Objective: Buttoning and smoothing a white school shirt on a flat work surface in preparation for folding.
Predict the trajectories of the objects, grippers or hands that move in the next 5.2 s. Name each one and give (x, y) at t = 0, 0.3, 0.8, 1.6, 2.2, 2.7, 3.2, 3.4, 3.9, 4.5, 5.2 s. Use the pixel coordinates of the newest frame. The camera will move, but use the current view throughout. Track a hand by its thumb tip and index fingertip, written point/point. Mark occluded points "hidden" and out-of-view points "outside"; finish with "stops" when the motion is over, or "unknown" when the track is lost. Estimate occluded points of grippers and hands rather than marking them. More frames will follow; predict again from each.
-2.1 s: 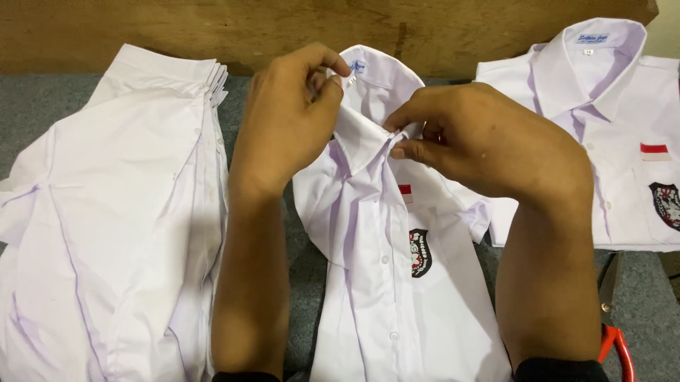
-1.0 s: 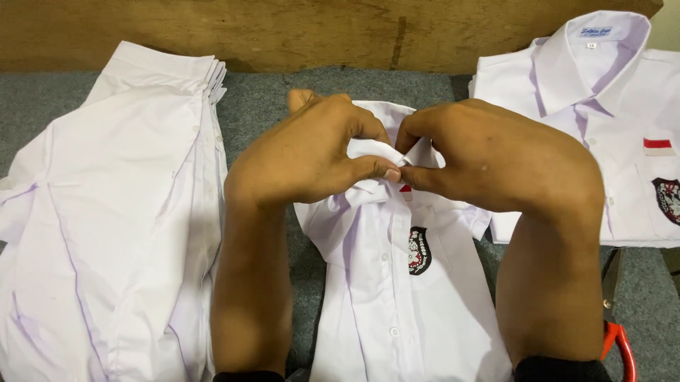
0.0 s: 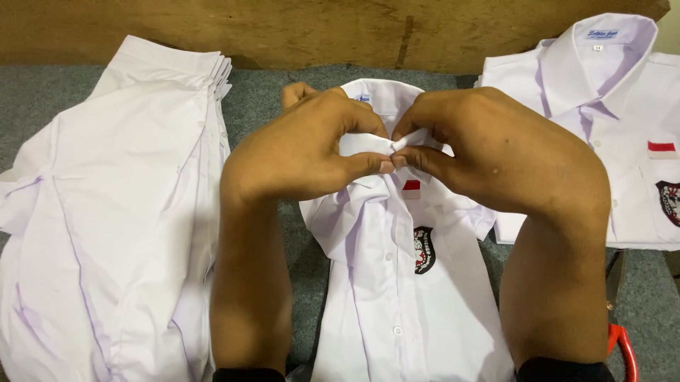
left hand: (392, 164)/(387, 164) (366, 157)/(370, 140) (364, 148)/(372, 158) (387, 142)/(359, 154) (406, 143)/(433, 117) (362, 96)/(347, 105) (342, 123)/(355, 125) (355, 109)/(373, 116) (340, 130)/(351, 140) (345, 166)/(354, 160) (275, 147)/(268, 164)
right hand: (410, 156)/(396, 138) (389, 167)/(376, 122) (376, 164)/(380, 86) (369, 177)/(377, 143) (423, 52)/(416, 85) (401, 135)/(400, 118) (410, 122)/(421, 111) (397, 115)/(423, 122) (447, 58)/(445, 94) (431, 145)/(426, 134) (508, 108)/(511, 121)

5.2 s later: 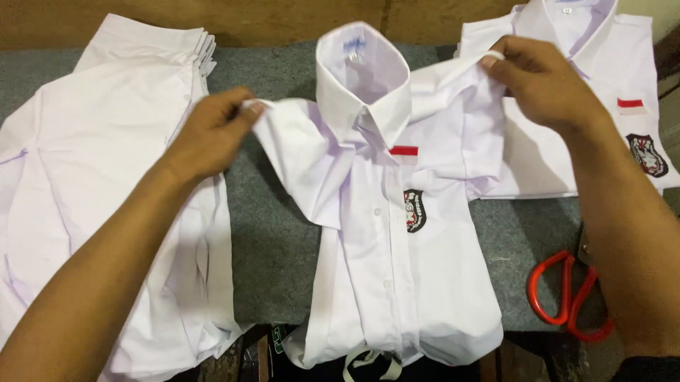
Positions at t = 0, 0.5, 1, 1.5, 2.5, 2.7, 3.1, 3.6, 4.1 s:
white school shirt with crest: (391, 204) (380, 198) (382, 206) (378, 198) (379, 191) (378, 185) (377, 187) (377, 186) (375, 182)
left hand: (261, 108)/(256, 125) (183, 84)/(173, 107) (368, 83)/(363, 81) (352, 72)/(353, 75) (345, 67)/(358, 59) (349, 54)/(345, 36) (336, 75)/(343, 69) (339, 64)/(345, 55) (351, 68)/(360, 41)
right hand: (483, 61)/(487, 73) (525, 50)/(544, 67) (373, 68)/(381, 65) (389, 48)/(396, 74) (401, 65)/(392, 59) (409, 58)/(397, 53) (397, 57)/(386, 64) (395, 56)/(380, 48) (393, 41)/(374, 55)

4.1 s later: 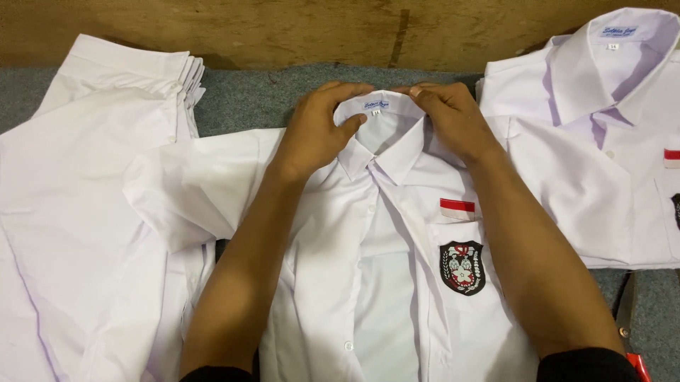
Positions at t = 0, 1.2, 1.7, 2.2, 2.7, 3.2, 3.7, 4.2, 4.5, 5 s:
red-handled scissors: (625, 340) (625, 340) (625, 340) (625, 340) (625, 340) (625, 340) (619, 357) (554, 350) (502, 344) (452, 294)
left hand: (359, 117)/(370, 86) (347, 108)/(355, 107) (360, 119)/(363, 113) (359, 108)/(363, 110) (396, 200)/(401, 184) (376, 216)/(394, 211) (372, 208)/(386, 227) (387, 201)/(391, 213) (379, 197)/(393, 216) (378, 198)/(392, 216)
right hand: (408, 89)/(385, 103) (402, 113)/(407, 127) (410, 102)/(404, 107) (406, 117)/(424, 138) (473, 74)/(464, 66) (602, 313)/(615, 298) outside/(646, 344) unknown

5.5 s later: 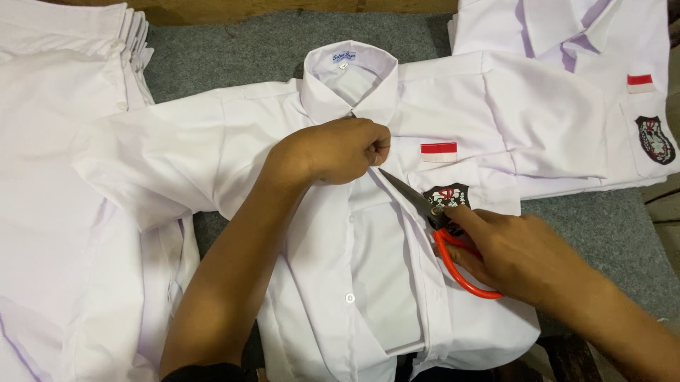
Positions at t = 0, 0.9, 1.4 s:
right hand: (450, 251)/(452, 214) (448, 246)/(449, 202) (441, 239)/(449, 211)

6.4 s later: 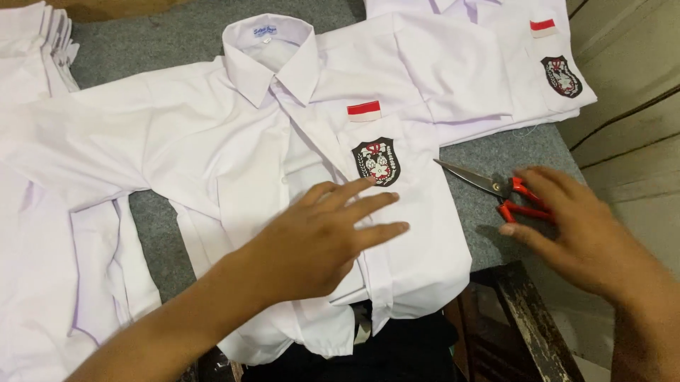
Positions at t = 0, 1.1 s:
red-handled scissors: (507, 195) (539, 212)
left hand: (352, 245)/(404, 227) (325, 373)/(322, 328)
right hand: (505, 233)/(514, 173) (402, 339)/(395, 292)

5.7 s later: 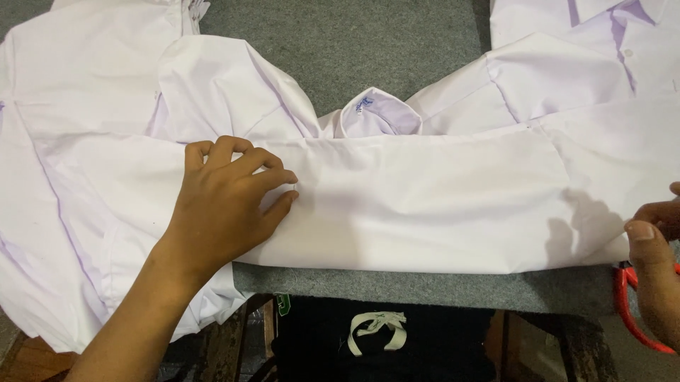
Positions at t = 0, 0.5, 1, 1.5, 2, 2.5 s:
left hand: (289, 190)/(289, 186) (277, 181)/(283, 190) (354, 357)/(347, 356) (334, 334)/(343, 316) (381, 328)/(373, 322) (325, 178)/(329, 143)

